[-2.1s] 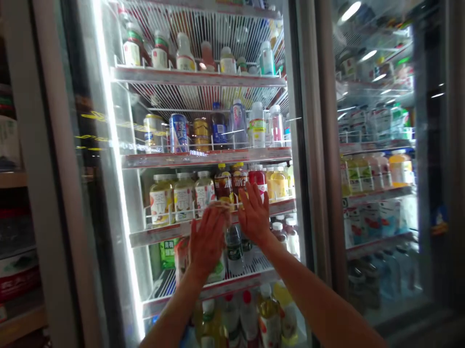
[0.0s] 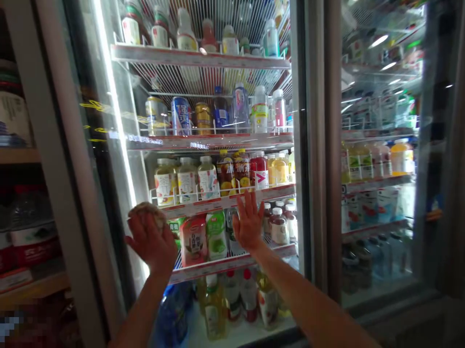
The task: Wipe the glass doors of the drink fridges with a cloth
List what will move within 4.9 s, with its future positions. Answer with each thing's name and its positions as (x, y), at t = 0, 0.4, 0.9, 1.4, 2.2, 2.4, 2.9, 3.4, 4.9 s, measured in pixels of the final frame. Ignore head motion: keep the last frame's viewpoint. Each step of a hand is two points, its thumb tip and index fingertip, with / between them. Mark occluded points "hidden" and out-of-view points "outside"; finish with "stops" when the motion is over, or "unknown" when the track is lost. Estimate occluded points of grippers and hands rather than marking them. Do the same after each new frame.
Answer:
crumpled beige cloth: (147, 217) (188, 217) (215, 221) (218, 240) (162, 246) (163, 243) (192, 225) (268, 202) (270, 164)
left hand: (174, 224)/(156, 209) (194, 236)/(191, 219) (216, 240)/(221, 224) (214, 255)/(219, 239) (176, 260)/(168, 244) (179, 255)/(167, 240) (211, 236)/(202, 223) (266, 220)/(276, 206) (264, 182)/(275, 167)
right hand: (237, 213)/(239, 194) (240, 221)/(236, 204) (240, 224)/(236, 208) (239, 228)/(237, 209) (239, 255)/(231, 237) (240, 255)/(233, 237) (282, 241)/(281, 223) (298, 237)/(300, 220) (290, 193)/(290, 175)

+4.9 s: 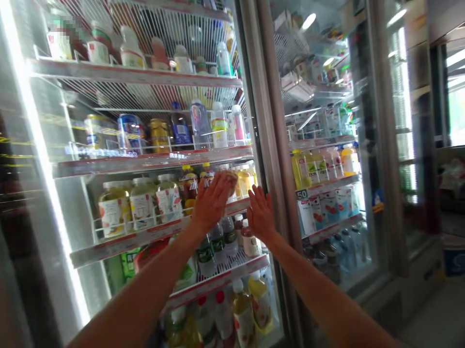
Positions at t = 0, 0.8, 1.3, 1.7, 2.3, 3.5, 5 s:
crumpled beige cloth: (227, 181) (233, 160) (213, 158) (119, 143) (121, 156) (109, 113) (206, 112)
left hand: (223, 200)/(232, 184) (228, 172)/(235, 157) (208, 170)/(213, 153) (148, 160)/(136, 138) (134, 174)/(127, 156) (126, 131)/(117, 111) (214, 133)/(221, 119)
right hand: (250, 208)/(248, 190) (248, 186)/(250, 167) (233, 177)/(235, 158) (208, 169)/(206, 153) (194, 174)/(190, 155) (189, 147)/(186, 130) (251, 138)/(252, 120)

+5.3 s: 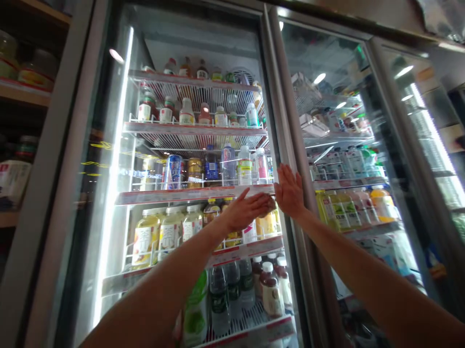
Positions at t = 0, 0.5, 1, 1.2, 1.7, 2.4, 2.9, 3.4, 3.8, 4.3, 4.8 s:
crumpled beige cloth: (265, 204) (230, 211) (204, 200) (135, 175) (199, 182) (157, 188) (176, 204) (184, 210) (148, 214) (149, 215) (117, 235)
left hand: (252, 209)/(267, 203) (216, 218)/(231, 210) (193, 212)/(206, 200) (144, 193)/(144, 177) (195, 196)/(201, 181) (164, 204)/(163, 187) (174, 221)/(179, 203) (180, 228)/(185, 211) (159, 230)/(158, 212) (162, 232)/(160, 214) (134, 246)/(123, 228)
right hand: (276, 183)/(276, 166) (242, 188)/(241, 174) (223, 192)/(224, 177) (223, 193)/(224, 178) (223, 193)/(224, 178) (223, 202)/(224, 185) (224, 203)/(225, 186) (220, 206)/(224, 186) (221, 206)/(226, 189) (222, 207)/(226, 189) (220, 211)/(223, 192)

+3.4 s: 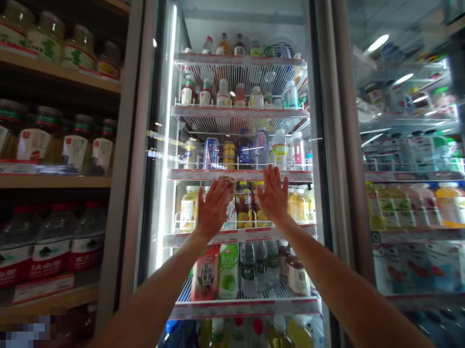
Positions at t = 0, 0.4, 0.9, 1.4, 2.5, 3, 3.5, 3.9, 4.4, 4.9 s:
crumpled beige cloth: (225, 187) (196, 187) (197, 188) (174, 201) (185, 215) (157, 229) (165, 253) (188, 275) (217, 296) (179, 292)
left hand: (221, 201)/(225, 187) (204, 201)/(203, 186) (207, 203)/(205, 187) (186, 212)/(177, 196) (197, 233)/(194, 216) (176, 238)/(165, 223) (181, 270)/(173, 251) (187, 295)/(191, 274) (204, 320)/(218, 302) (191, 301)/(183, 281)
right hand: (257, 186)/(262, 168) (258, 186)/(263, 171) (258, 187)/(263, 170) (257, 191)/(260, 174) (239, 228)/(237, 207) (239, 243)/(237, 222) (243, 265)/(239, 243) (243, 283)/(236, 259) (248, 291)/(241, 266) (225, 314)/(215, 290)

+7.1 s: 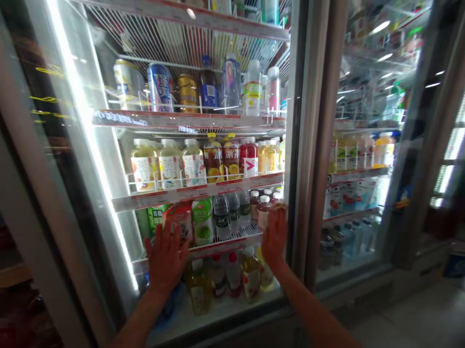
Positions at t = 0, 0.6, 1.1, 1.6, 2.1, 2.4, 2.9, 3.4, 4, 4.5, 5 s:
crumpled beige cloth: (278, 212) (246, 211) (245, 205) (262, 196) (282, 180) (249, 187) (258, 177) (283, 163) (284, 144) (272, 139) (251, 137)
left hand: (187, 241)/(179, 226) (197, 225)/(189, 206) (199, 220)/(189, 201) unknown
right hand: (267, 231)/(269, 216) (256, 225)/(249, 211) (255, 219)/(246, 205) (262, 211)/(259, 195) (271, 198)/(272, 181) (257, 201)/(251, 184) (262, 194)/(258, 176) (271, 181)/(273, 162) (272, 165)/(277, 144) (267, 159)/(268, 138) (255, 155)/(249, 135)

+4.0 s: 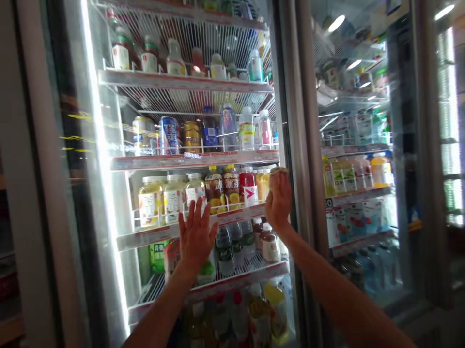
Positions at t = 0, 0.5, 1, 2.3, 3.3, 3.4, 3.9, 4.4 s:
crumpled beige cloth: (278, 177) (267, 173) (248, 172) (257, 136) (171, 138) (140, 171) (88, 200) (185, 206)
left hand: (214, 222)/(209, 203) (205, 211)/(202, 191) (206, 200)/(200, 179) (171, 202)/(154, 179) (114, 221)/(104, 200) (111, 226)/(102, 204) (77, 242)/(55, 217) (132, 240)/(116, 215)
right hand: (270, 196)/(271, 177) (264, 190)/(263, 172) (252, 188)/(246, 171) (248, 155)/(247, 132) (174, 169)/(156, 147) (155, 188)/(128, 173) (105, 214)/(79, 211) (201, 215)/(179, 210)

